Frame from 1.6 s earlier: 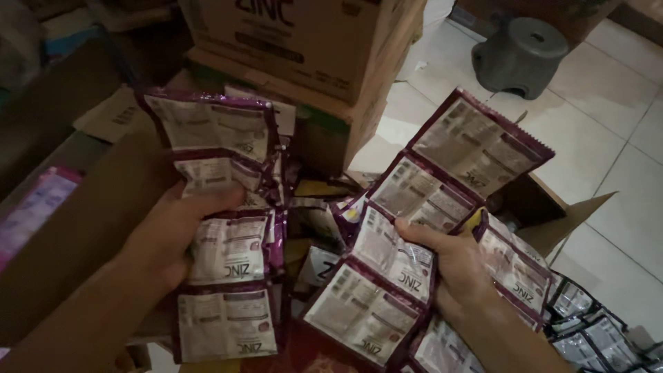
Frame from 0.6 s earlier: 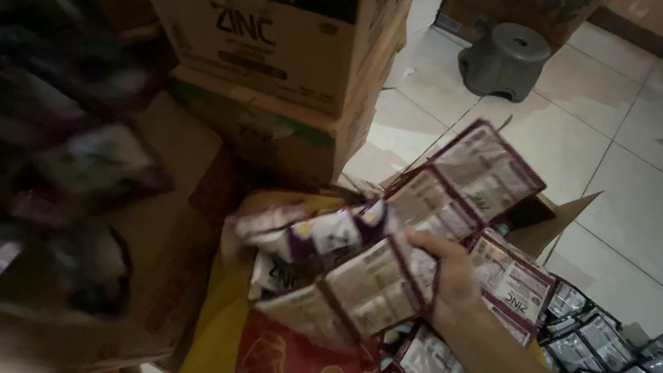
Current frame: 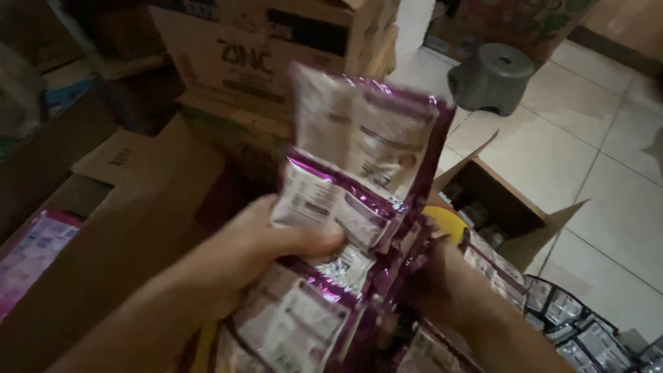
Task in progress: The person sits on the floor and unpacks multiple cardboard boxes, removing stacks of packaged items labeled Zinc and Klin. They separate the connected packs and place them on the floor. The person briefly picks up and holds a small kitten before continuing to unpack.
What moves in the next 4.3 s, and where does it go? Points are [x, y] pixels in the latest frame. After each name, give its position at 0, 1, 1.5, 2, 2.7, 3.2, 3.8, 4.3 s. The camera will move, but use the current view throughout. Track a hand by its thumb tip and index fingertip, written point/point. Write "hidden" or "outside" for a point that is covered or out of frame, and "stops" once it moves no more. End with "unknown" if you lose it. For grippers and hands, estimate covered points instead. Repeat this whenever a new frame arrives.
purple Zinc sachet strips: [331, 218] [422, 256] [650, 251] outside outside [592, 271] stops
purple Zinc sachet strips: [409, 264] [417, 287] [503, 296] outside outside outside hidden hidden
open Zinc carton with purple stripe: [487, 212] [487, 212] [487, 212] [487, 212] [487, 212] [487, 212] [447, 184] outside
left hand: [346, 233]/[354, 222] [335, 256]/[335, 269] [416, 272]/[408, 254] outside outside/[579, 361] [449, 241]/[431, 209] [375, 176]/[365, 180] [385, 34]/[369, 54]
right hand: [388, 217]/[379, 229] [347, 278]/[395, 236] [459, 280]/[486, 236] outside outside [463, 275]/[482, 293] [482, 225]/[489, 224] [585, 96]/[586, 102]

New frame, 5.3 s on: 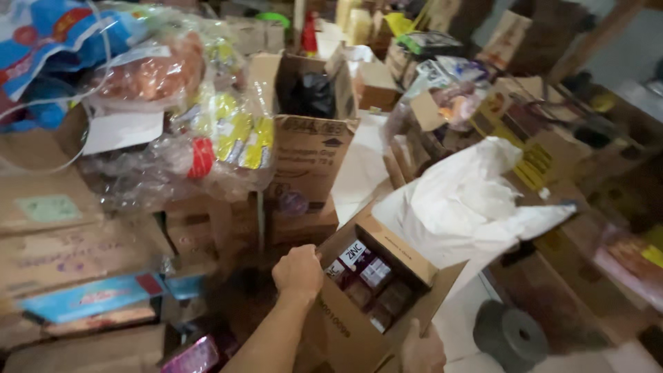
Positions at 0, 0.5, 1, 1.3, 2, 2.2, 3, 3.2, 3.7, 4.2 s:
open Zinc carton with purple stripe: [368, 290] [292, 245] [254, 233] stops
open Klin cardboard box: [212, 342] [212, 342] [76, 275] [92, 276] [158, 322] [156, 345] [148, 337] [143, 328] [172, 283] [146, 268]
pink Klin sachet strip: [192, 355] [192, 355] [192, 355] [192, 355] [192, 355] [192, 355] outside [73, 361] [148, 285] [132, 291]
left hand: [318, 253]/[315, 257] [230, 206]/[219, 194] [23, 205]/[13, 199] outside [138, 263]/[140, 252] [177, 312]/[181, 299] [134, 340]/[144, 329] [151, 328]/[160, 318] [178, 302]/[184, 292] [173, 287]/[188, 274]
right hand: [412, 322]/[426, 319] [298, 225]/[330, 186] [125, 245]/[131, 198] [124, 292]/[133, 265] [177, 365]/[196, 343] outside [146, 362]/[166, 355] [151, 338]/[167, 330] [143, 291]/[159, 284] [140, 272]/[157, 266]

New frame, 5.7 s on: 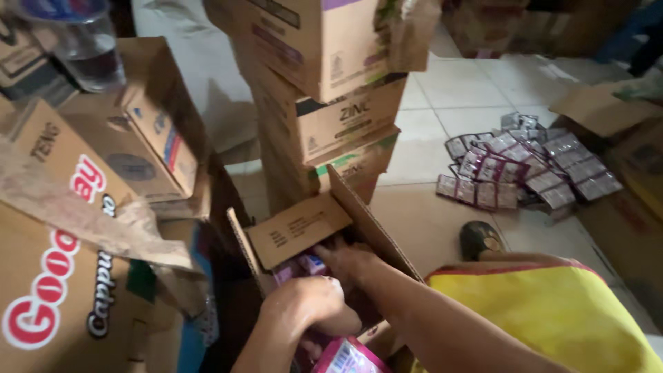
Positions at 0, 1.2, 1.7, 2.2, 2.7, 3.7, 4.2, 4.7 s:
open Klin cardboard box: [316, 269] [316, 269] [316, 269] [316, 269] [316, 269] [298, 271] [300, 267] [318, 261]
pink Klin sachet strip: [342, 352] [330, 304] [278, 317] [264, 320] [285, 311] [491, 72] [461, 125] [410, 204]
left hand: [335, 328]/[322, 334] [315, 261]/[288, 217] [248, 281]/[231, 261] [255, 296]/[241, 266] [265, 285]/[244, 267] [347, 215]/[344, 215] [381, 218]/[338, 192] [380, 212]/[358, 201]
right hand: [333, 288]/[311, 246] [332, 269]/[319, 238] [292, 332]/[262, 305] [276, 321]/[230, 249] [292, 300]/[257, 252] outside [486, 108]/[509, 64] [416, 221]/[418, 185]

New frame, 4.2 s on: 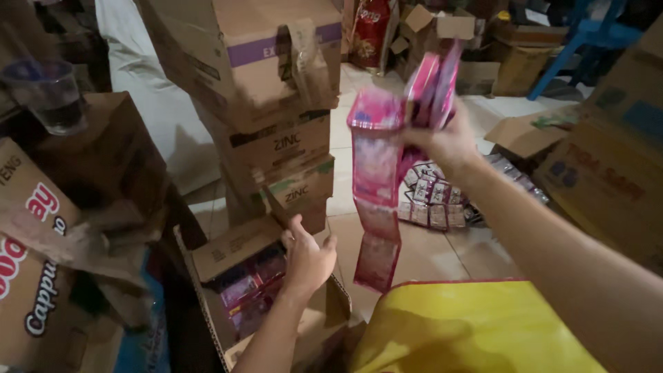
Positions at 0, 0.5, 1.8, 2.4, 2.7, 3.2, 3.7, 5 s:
open Klin cardboard box: [264, 290] [283, 278] [290, 292] stops
pink Klin sachet strip: [388, 155] [364, 228] [371, 247] stops
bundle of pink Klin sachet strips: [252, 290] [252, 290] [273, 274] [281, 276] [282, 272] [272, 269] [280, 253] [265, 189]
left hand: [332, 237]/[296, 216] [332, 232]/[315, 225] [287, 290]/[284, 290] [285, 291]/[282, 293] [284, 290]/[280, 293] [278, 278]/[279, 282] [259, 249]/[261, 258] [214, 221]/[200, 207]
right hand: [398, 140]/[413, 108] [363, 238]/[367, 208] [293, 273]/[294, 276] [302, 283]/[302, 282] [293, 276]/[292, 278] [286, 274]/[284, 273] [286, 247]/[283, 244] [314, 175]/[316, 179]

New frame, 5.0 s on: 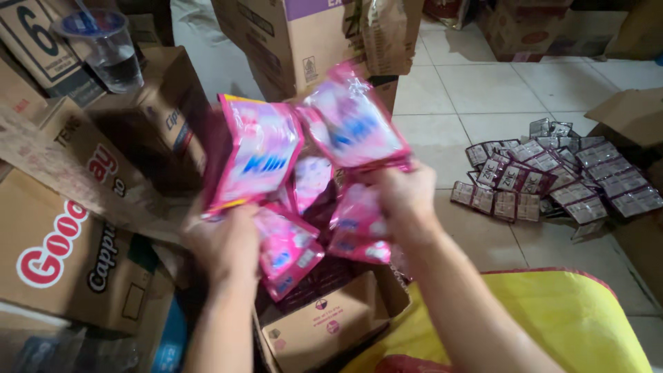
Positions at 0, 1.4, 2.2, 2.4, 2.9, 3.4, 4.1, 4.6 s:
bundle of pink Klin sachet strips: [306, 181] [273, 202] [331, 171] [336, 168] [371, 126] [383, 142] [328, 246] [334, 210]
folded pink Klin sachet strips: [357, 145] [482, 186] [442, 277] stops
left hand: [250, 208]/[237, 191] [196, 170]/[202, 152] [284, 143]/[288, 128] [306, 139]/[314, 134] [345, 211]/[358, 196] [329, 253]/[346, 227] [314, 177]/[326, 201] [241, 78]/[339, 111]
right hand: [365, 165]/[367, 168] [540, 158]/[523, 148] [354, 245]/[339, 166] [325, 234]/[323, 208] [372, 132]/[369, 121] outside [422, 184]/[407, 195] [356, 191]/[353, 180]

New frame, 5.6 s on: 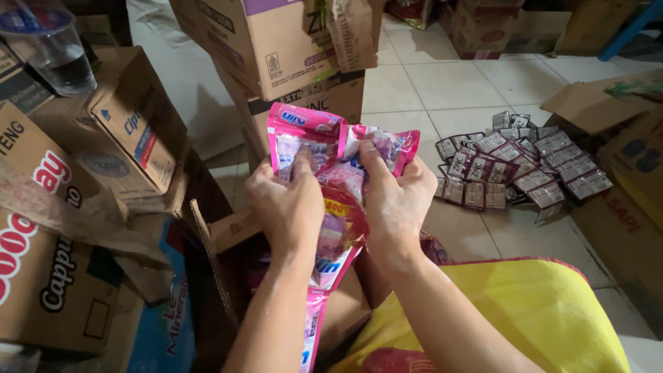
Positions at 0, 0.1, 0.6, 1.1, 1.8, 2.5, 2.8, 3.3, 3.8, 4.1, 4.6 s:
bundle of pink Klin sachet strips: [334, 192] [331, 191] [341, 193] [347, 197] [352, 205] [342, 207] [349, 201] [348, 183] [310, 166] [321, 166] [277, 161]
left hand: [302, 155]/[294, 160] [296, 158]/[291, 165] [303, 119]/[297, 141] [306, 119]/[294, 137] [316, 129]/[310, 138] [270, 115]/[295, 125] [283, 243]/[300, 228] [270, 151]/[280, 151] [282, 47]/[286, 33] [338, 132]/[316, 63] [259, 130]/[246, 98]
right hand: [366, 143]/[365, 149] [361, 148]/[359, 153] [386, 136]/[373, 146] [408, 148]/[383, 156] [420, 163]/[390, 161] [423, 146]/[407, 141] [429, 95]/[418, 94] [478, 86]/[452, 87] [357, 140]/[356, 122] [353, 132]/[355, 145] [415, 120]/[412, 129]

